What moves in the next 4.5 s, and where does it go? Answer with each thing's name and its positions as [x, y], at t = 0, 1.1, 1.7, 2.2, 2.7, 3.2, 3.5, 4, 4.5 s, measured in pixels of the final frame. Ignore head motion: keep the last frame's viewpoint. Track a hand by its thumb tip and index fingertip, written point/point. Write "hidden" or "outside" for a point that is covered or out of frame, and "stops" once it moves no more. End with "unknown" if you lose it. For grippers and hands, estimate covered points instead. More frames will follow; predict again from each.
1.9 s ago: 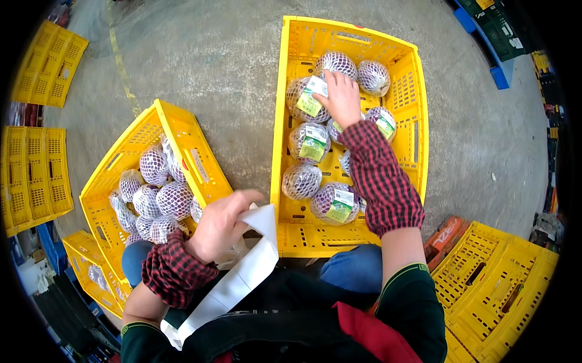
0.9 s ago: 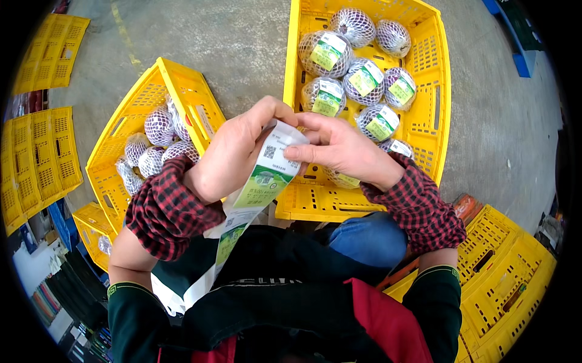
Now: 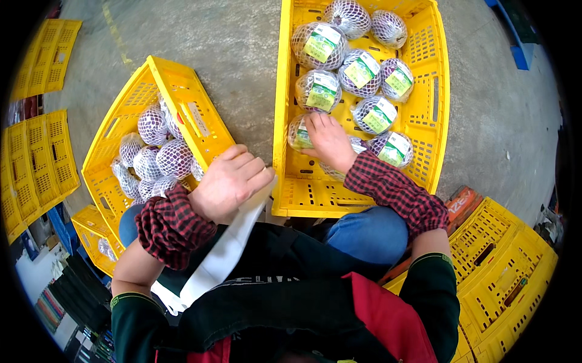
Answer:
long white label backing strip: [232, 240] [274, 176] [257, 190] [251, 206] [262, 210] [250, 229] [247, 233] [229, 181] [256, 176]
green and white sticker label: hidden [287, 159] [317, 119] [331, 121] [328, 128] [355, 16] stops
green and white sticker label: hidden hidden hidden hidden hidden hidden hidden [238, 156] [282, 138]
left hand: [258, 184]/[267, 174] [282, 138]/[293, 126] [257, 133]/[256, 126] [299, 120]/[292, 111] [316, 131]/[316, 131] [270, 162]/[270, 143] [227, 181]/[239, 165] [226, 106]/[243, 69] [267, 137]/[270, 106]
right hand: [306, 147]/[308, 120] [303, 144]/[298, 136] [343, 113]/[346, 110] [353, 108]/[356, 107] [336, 123]/[335, 107] [361, 15]/[367, 10] [348, 25]/[359, 8] [263, 154]/[255, 153] [322, 113]/[319, 107]

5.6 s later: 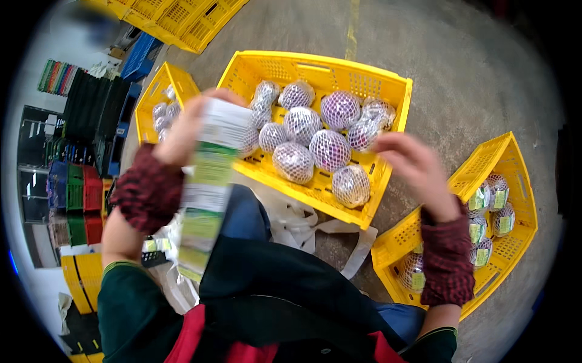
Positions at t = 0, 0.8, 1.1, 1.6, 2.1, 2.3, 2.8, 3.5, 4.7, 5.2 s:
long white label backing strip: [209, 181] [232, 155] [236, 152] [210, 135] [205, 140] [199, 143] [214, 145] [225, 159] [221, 166] [208, 147]
green and white sticker label: [218, 143] [344, 105] [335, 105] stops
green and white sticker label: hidden hidden hidden [205, 130] [219, 104] [286, 104] [286, 111] [286, 120] stops
green and white sticker label: hidden hidden hidden hidden hidden [198, 140] [213, 139] [292, 93] [286, 95] [286, 95]
green and white sticker label: hidden hidden hidden hidden hidden hidden hidden [223, 156] [269, 136] [263, 135]
green and white sticker label: hidden hidden hidden hidden hidden hidden hidden hidden [214, 173] [202, 164]
left hand: [230, 107]/[240, 107] [207, 126]/[208, 119] [228, 117]/[231, 116] [215, 93]/[215, 74] [215, 110]/[217, 103] [200, 112]/[201, 106] [215, 123]/[218, 122] [224, 148]/[228, 136] [211, 157]/[214, 157] [203, 130]/[206, 122]
right hand: [383, 158]/[377, 144] [349, 106]/[355, 92] [335, 104]/[343, 94] [222, 118]/[222, 118] [242, 86]/[244, 83] [295, 98]/[302, 94] [258, 124]/[264, 110] [299, 92]/[301, 78] [276, 141]/[276, 126] [212, 158]/[212, 157]

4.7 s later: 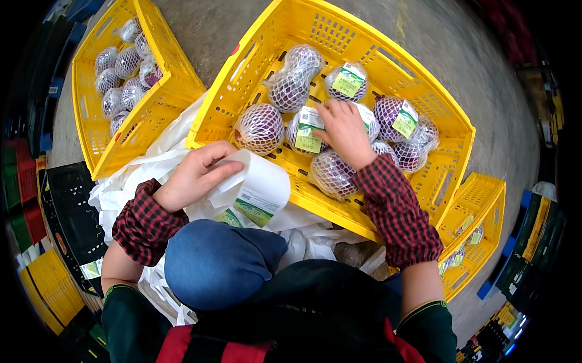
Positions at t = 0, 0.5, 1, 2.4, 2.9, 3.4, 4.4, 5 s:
long white label backing strip: [259, 186] [247, 158] [240, 192] [286, 194] [294, 144] [279, 165] [306, 196] [293, 196]
green and white sticker label: [255, 204] [247, 197] [278, 144] [275, 128] stops
green and white sticker label: hidden hidden [245, 199] [387, 165] stops
green and white sticker label: hidden hidden hidden hidden hidden [272, 179] [340, 174] [343, 177]
left hand: [238, 167]/[240, 165] [233, 119]/[242, 102] [225, 184]/[231, 171] [251, 163]/[254, 154] [290, 117]/[297, 113] [280, 153]/[298, 143] [277, 174]/[294, 168] [319, 163]/[309, 164]
right hand: [315, 136]/[319, 116] [263, 185]/[248, 174] [296, 145]/[298, 138] [396, 163]/[404, 154] [326, 177]/[317, 154] [300, 168]/[296, 165] [342, 177]/[356, 153] [334, 188]/[332, 184]

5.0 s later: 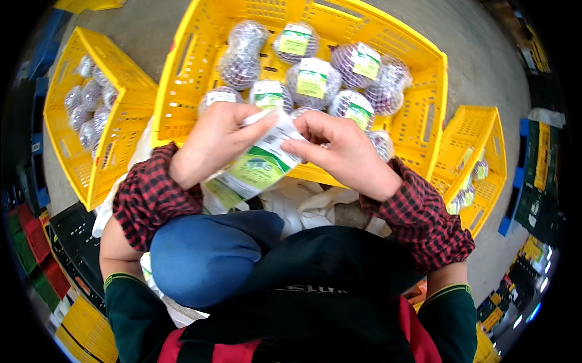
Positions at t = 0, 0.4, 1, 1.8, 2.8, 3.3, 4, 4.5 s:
long white label backing strip: [255, 163] [325, 157] [320, 158] [293, 187] [269, 132] [272, 137] [188, 149] [172, 109]
green and white sticker label: [266, 156] [387, 151] [381, 150] stops
green and white sticker label: hidden hidden hidden [306, 181] [395, 78] stops
green and white sticker label: hidden hidden hidden hidden [255, 150] [269, 142] [253, 53] [244, 55]
left hand: [271, 123]/[266, 129] [240, 131]/[244, 122] [279, 119]/[281, 114] [298, 153]/[300, 137] [259, 105]/[273, 97] [284, 115]/[288, 113] [164, 141]/[167, 136] [173, 68]/[173, 61]
right hand: [290, 143]/[290, 140] [400, 143]/[405, 138] [360, 156]/[362, 135] [346, 165]/[348, 152] [400, 87]/[415, 87] [361, 64]/[362, 63] [260, 56]/[266, 56] [233, 66]/[261, 67]

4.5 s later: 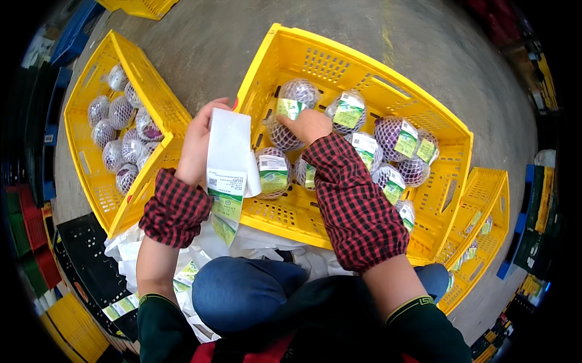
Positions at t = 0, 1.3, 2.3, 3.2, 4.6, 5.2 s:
long white label backing strip: [227, 168] [210, 179] hidden hidden hidden hidden
green and white sticker label: [291, 110] [270, 121] [270, 121] hidden hidden hidden
left hand: [230, 123]/[232, 115] [217, 116]/[223, 115] unknown
right hand: [282, 123]/[306, 126] [429, 187]/[426, 191] unknown

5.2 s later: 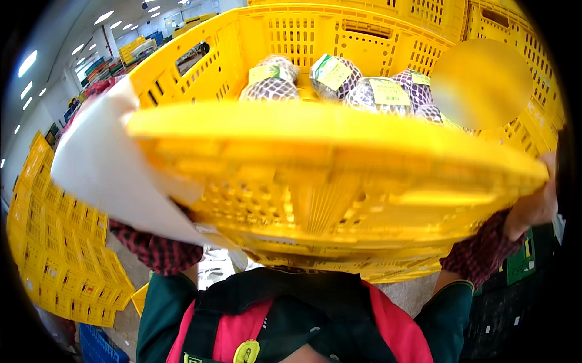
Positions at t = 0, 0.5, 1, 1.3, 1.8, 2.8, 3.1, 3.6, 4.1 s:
yellow plastic crate of netted onions: [224, 170] [224, 170] [224, 170] [224, 170] [224, 170] [230, 168] [234, 177] [219, 158] [212, 129]
yellow plastic crate of netted onions: [327, 145] [340, 130] [357, 109] [248, 83] stops
long white label backing strip: [114, 172] [105, 169] [92, 172] [113, 196] [135, 188] [199, 167] [204, 170] [179, 161] [176, 118]
left hand: [128, 103]/[127, 91] [100, 116]/[103, 97] [86, 140]/[86, 132] [99, 172]/[99, 167] [134, 181]/[133, 181] [200, 155]/[201, 152] [216, 157]/[218, 157] [183, 156]/[182, 156] [174, 120]/[176, 120]

